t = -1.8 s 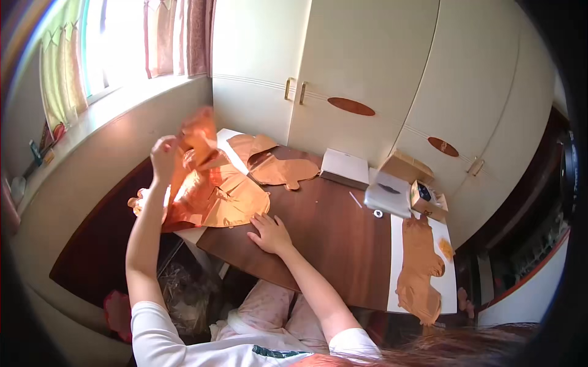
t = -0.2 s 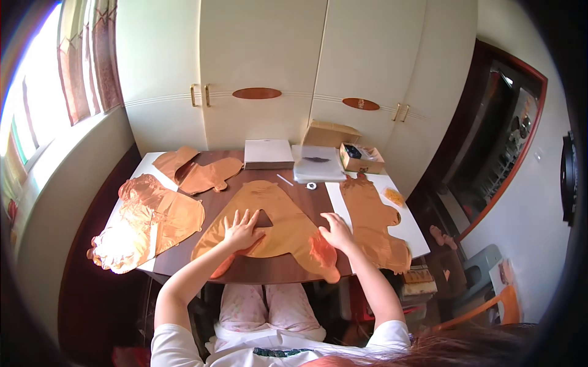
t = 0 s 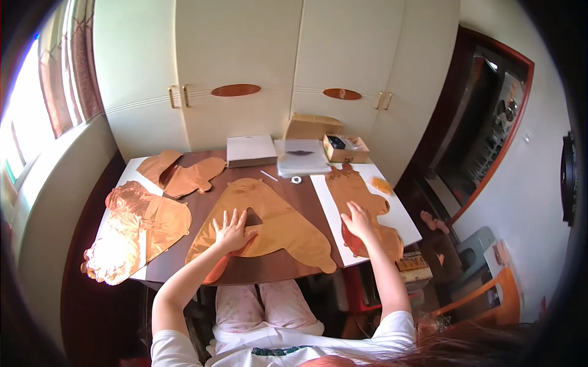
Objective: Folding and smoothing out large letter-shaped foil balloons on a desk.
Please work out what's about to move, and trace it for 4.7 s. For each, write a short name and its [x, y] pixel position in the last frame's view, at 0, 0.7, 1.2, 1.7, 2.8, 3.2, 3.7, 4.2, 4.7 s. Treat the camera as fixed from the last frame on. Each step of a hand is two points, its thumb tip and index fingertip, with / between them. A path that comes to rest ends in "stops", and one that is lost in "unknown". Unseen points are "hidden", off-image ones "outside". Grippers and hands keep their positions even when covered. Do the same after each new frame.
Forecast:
copper foil letter balloon with rounded lobes: [360, 209] [360, 209] [359, 210] [359, 212] [427, 140] [406, 189] [342, 246] [278, 206] [269, 225]
right hand: [340, 215]/[346, 203] [355, 220]/[355, 217] [349, 231]/[352, 221] [352, 231]/[350, 230] [454, 129]/[449, 128] [411, 170]/[408, 170] [313, 261]/[313, 258] [279, 249]/[280, 247] [260, 268]/[261, 259]

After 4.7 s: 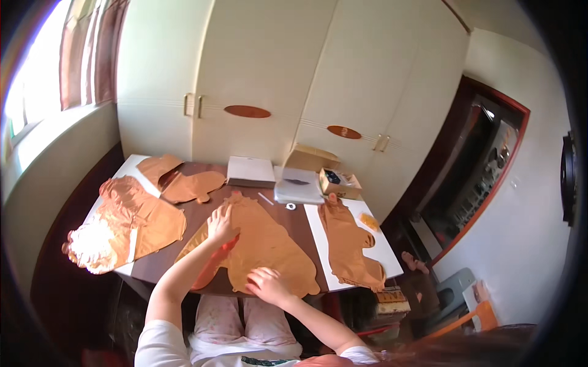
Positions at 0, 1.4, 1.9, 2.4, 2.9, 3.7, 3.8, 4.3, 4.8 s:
copper foil letter balloon with forked arms: [181, 182] [181, 182] [181, 182] [181, 182] [181, 182] [180, 180] [181, 180] [183, 181] [176, 169]
left hand: [240, 229]/[231, 205] [241, 242]/[233, 221] [241, 240]/[234, 218] [181, 208]/[178, 198] [172, 204]/[173, 200] [175, 208]/[176, 205] [176, 208]/[176, 204] [180, 209]/[178, 198] [183, 210]/[180, 202]
right hand: [249, 283]/[251, 275] [289, 264]/[288, 257] [291, 263]/[288, 257] [239, 226]/[237, 218] [186, 205]/[186, 203] [187, 204]/[186, 202] [188, 204]/[187, 202] [188, 194]/[192, 192] [196, 157]/[199, 157]

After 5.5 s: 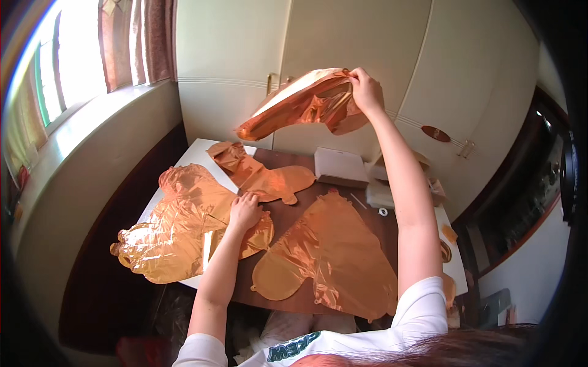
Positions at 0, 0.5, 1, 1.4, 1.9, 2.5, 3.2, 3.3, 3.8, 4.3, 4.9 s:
copper foil letter balloon with forked arms: [308, 101] [395, 179] [358, 240] [352, 245] [334, 249] [338, 264] stops
left hand: [261, 208]/[257, 199] [290, 208]/[287, 201] [345, 235]/[351, 247] [344, 229]/[346, 231] [323, 219]/[321, 220] [318, 223]/[315, 220] [322, 225]/[313, 227] [324, 227]/[314, 226] [315, 246]/[312, 225] [318, 264]/[320, 238] [319, 265]/[320, 238]
right hand: [351, 76]/[352, 75] [391, 181]/[387, 178] [366, 270]/[365, 264] [364, 286]/[366, 279] [336, 303]/[336, 296] [361, 256]/[362, 245] [362, 253]/[361, 244] [362, 253]/[361, 244] [362, 253]/[361, 244] [362, 255]/[362, 245] [360, 249]/[357, 241]

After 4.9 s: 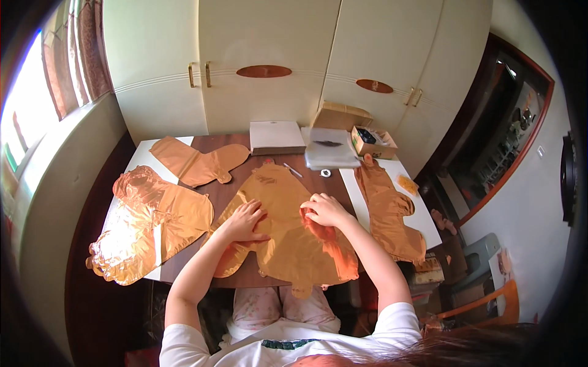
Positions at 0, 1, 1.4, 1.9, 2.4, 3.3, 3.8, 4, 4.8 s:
copper foil letter balloon with forked arms: [290, 230] [292, 232] [292, 232] [291, 233] [291, 233] [297, 239] [298, 242] stops
right hand: [308, 215]/[303, 207] [308, 197]/[312, 197] [312, 213]/[310, 205] [301, 217]/[298, 209] [300, 225]/[294, 194] [298, 225]/[291, 195] [298, 227]/[292, 190] [299, 238]/[293, 201] [347, 285]/[342, 288]

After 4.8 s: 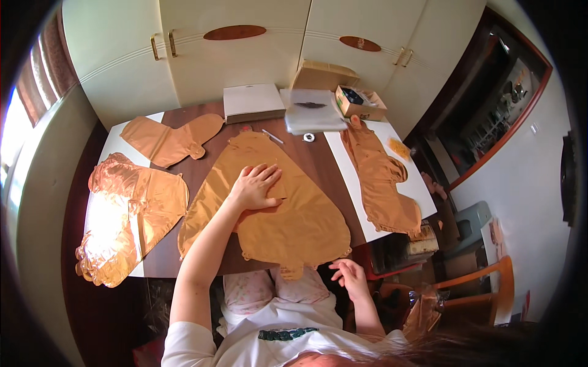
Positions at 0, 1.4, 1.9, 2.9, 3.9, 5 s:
right hand: [341, 260]/[336, 264] [282, 264]/[280, 259] [302, 260]/[311, 248] [269, 274]/[264, 247] [320, 233]/[333, 217] [327, 268]/[331, 263]

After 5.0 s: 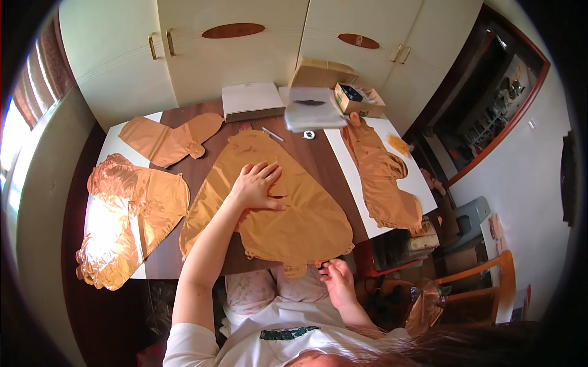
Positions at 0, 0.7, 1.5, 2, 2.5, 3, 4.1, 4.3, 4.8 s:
copper foil letter balloon with forked arms: [287, 223] [288, 222] [273, 222] [279, 224] [283, 225] [285, 223] [283, 218] stops
right hand: [330, 265]/[333, 260] [316, 247]/[317, 232] [290, 257]/[279, 238] [310, 246]/[324, 224] [307, 211]/[300, 199] [286, 186]/[284, 180] [287, 194]/[276, 164] stops

